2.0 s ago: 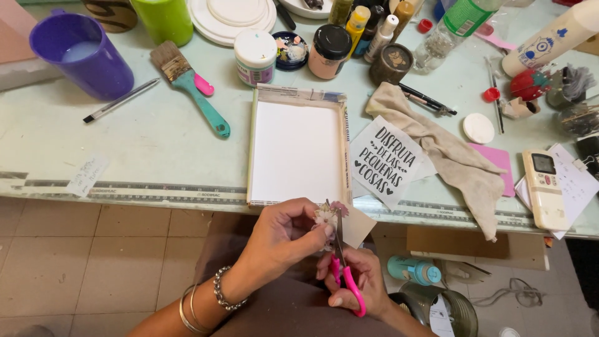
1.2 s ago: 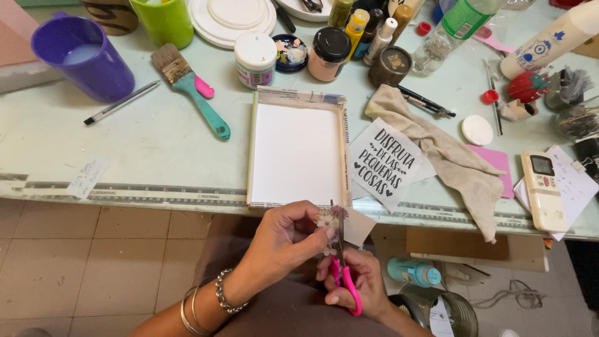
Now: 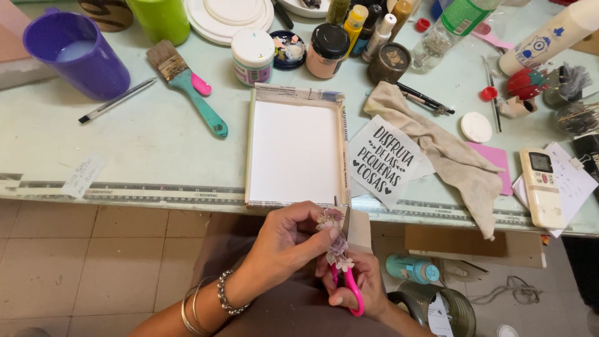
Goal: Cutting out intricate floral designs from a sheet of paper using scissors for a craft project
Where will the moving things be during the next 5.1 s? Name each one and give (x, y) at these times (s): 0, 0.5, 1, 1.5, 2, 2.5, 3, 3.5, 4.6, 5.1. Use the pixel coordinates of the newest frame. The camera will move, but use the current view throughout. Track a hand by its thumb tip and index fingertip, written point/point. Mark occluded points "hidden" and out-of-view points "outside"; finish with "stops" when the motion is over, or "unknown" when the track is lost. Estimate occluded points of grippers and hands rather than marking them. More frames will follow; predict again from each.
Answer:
floral printed paper piece: (338, 235) (338, 235) (332, 231) (330, 229) (331, 230) (335, 234) (334, 233) (329, 233) (329, 244) (328, 242)
left hand: (338, 231)/(323, 239) (336, 231)/(329, 234) (332, 225)/(322, 232) (333, 232)/(321, 239) (333, 234)/(319, 239) (336, 234)/(326, 241) (335, 234)/(324, 240) (326, 226)/(320, 230) (329, 233)/(322, 236) (330, 231)/(322, 234)

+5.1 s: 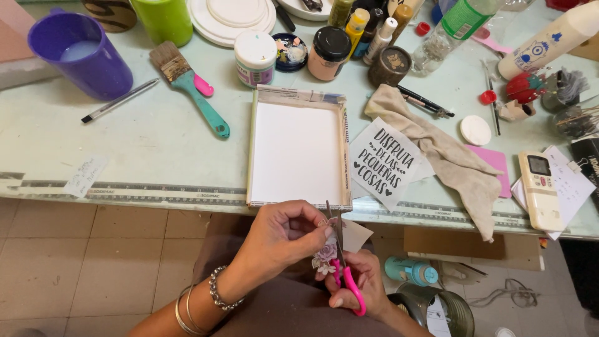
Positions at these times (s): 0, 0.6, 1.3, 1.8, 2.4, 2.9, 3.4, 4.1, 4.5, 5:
floral printed paper piece: (330, 242) (339, 236) (351, 240) (352, 242) (351, 245) (351, 245) (354, 244) (356, 241) (319, 210) (324, 219)
left hand: (332, 232)/(324, 235) (334, 231)/(323, 235) (340, 239)/(326, 242) (340, 239)/(324, 244) (336, 233)/(326, 241) (338, 235)/(325, 244) (340, 236)/(324, 245) (347, 242)/(333, 243) (312, 203)/(311, 198) (328, 223)/(318, 205)
right hand: (330, 303)/(321, 278) (335, 303)/(322, 272) (334, 301)/(326, 273) (334, 300)/(325, 273) (335, 303)/(322, 264) (337, 303)/(322, 272) (337, 302)/(325, 274) (328, 293)/(327, 269) (339, 302)/(317, 269) (339, 300)/(319, 267)

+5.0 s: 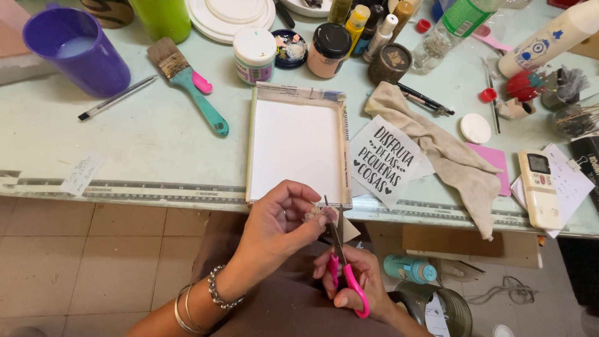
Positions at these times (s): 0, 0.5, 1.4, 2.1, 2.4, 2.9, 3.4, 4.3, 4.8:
floral printed paper piece: (324, 217) (329, 223) (335, 226) (333, 228) (334, 228) (342, 235) stops
left hand: (328, 221)/(317, 204) (329, 226)/(323, 211) (333, 230)/(330, 215) (333, 232)/(329, 219) (334, 234)/(330, 222) (340, 229)/(330, 233) (341, 235)/(332, 237) (341, 235)/(330, 237) (338, 230)/(329, 235)

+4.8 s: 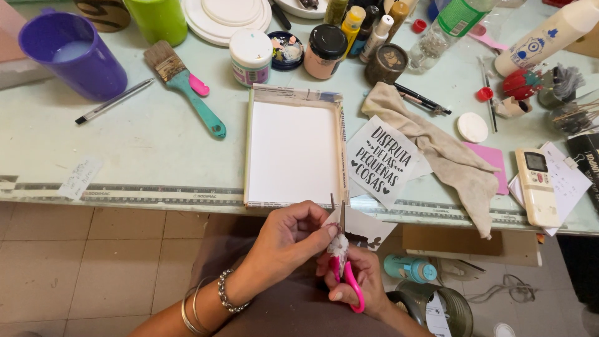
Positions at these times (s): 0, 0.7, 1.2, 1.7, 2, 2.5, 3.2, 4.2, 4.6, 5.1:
pink-handled scissors: (343, 263) (345, 265) (343, 269) (342, 266) (338, 251) (341, 264) (342, 267) (340, 270) (340, 268) (345, 266)
floral printed paper piece: (341, 237) (342, 237) (343, 237) (341, 233) (329, 228) (311, 223) (305, 227) (300, 218) (303, 226) (322, 238)
left hand: (336, 231)/(327, 236) (337, 232)/(326, 239) (339, 233)/(325, 241) (338, 236)/(328, 239) (321, 229)/(315, 230) (302, 207)/(296, 205) (307, 210)/(303, 200) (302, 213)/(291, 222) (304, 218)/(293, 223) (324, 231)/(314, 238)
right hand: (331, 294)/(324, 269) (331, 295)/(322, 268) (329, 293)/(322, 268) (324, 292)/(323, 261) (329, 294)/(326, 260) (346, 313)/(329, 274) (356, 316)/(325, 289) (343, 320)/(325, 285) (343, 316)/(326, 285) (340, 304)/(323, 272)

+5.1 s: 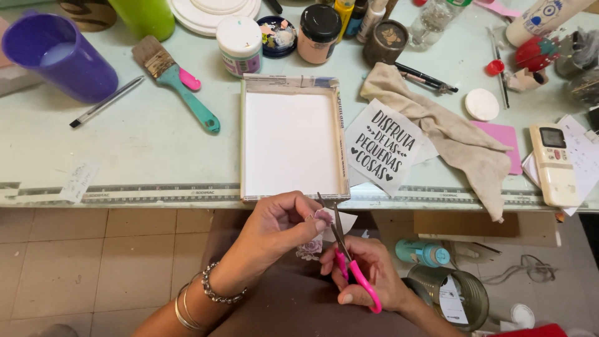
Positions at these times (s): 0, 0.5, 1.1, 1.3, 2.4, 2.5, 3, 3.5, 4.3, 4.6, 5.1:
floral printed paper piece: (321, 229) (320, 230) (325, 234) (327, 233) (320, 215) (319, 214) (319, 214) (324, 215) (334, 226) (335, 225) (329, 215)
left hand: (322, 223)/(313, 230) (323, 224)/(311, 231) (324, 227)/(314, 230) (326, 225)/(314, 231) (318, 217)/(307, 220) (317, 216)/(307, 219) (317, 216)/(308, 218) (321, 221)/(310, 222) (336, 232)/(319, 235) (339, 235)/(321, 234) (327, 224)/(317, 222)
right hand: (341, 296)/(325, 263) (337, 295)/(325, 263) (337, 294)/(329, 271) (338, 293)/(330, 271) (328, 293)/(323, 261) (328, 293)/(323, 262) (326, 293)/(322, 262) (334, 296)/(324, 261) (336, 292)/(328, 260) (336, 290)/(330, 268) (330, 286)/(326, 260)

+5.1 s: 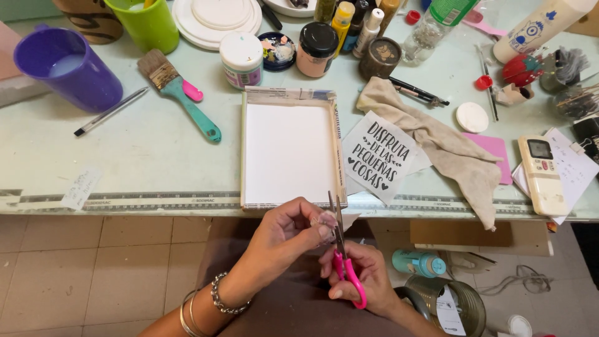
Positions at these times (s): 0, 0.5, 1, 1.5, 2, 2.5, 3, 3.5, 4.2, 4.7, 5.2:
floral printed paper piece: (328, 222) (317, 213) (314, 217) (313, 218) (314, 219) (314, 218) (316, 219) (321, 221) (324, 222) (328, 222) (328, 226)
left hand: (326, 230)/(316, 228) (318, 218)/(310, 217) (321, 224)/(309, 226) (321, 225)/(308, 227) (321, 226)/(307, 229) (322, 225)/(309, 228) (323, 227)/(310, 229) (326, 229)/(314, 231) (328, 229)/(315, 231) (326, 227)/(320, 230) (330, 233)/(318, 239)
right hand: (328, 292)/(324, 266) (328, 295)/(323, 266) (334, 300)/(323, 269) (332, 301)/(323, 269) (335, 302)/(323, 270) (332, 300)/(323, 269) (331, 298)/(324, 269) (331, 295)/(325, 267) (331, 295)/(326, 266) (332, 294)/(326, 267) (334, 300)/(325, 269)

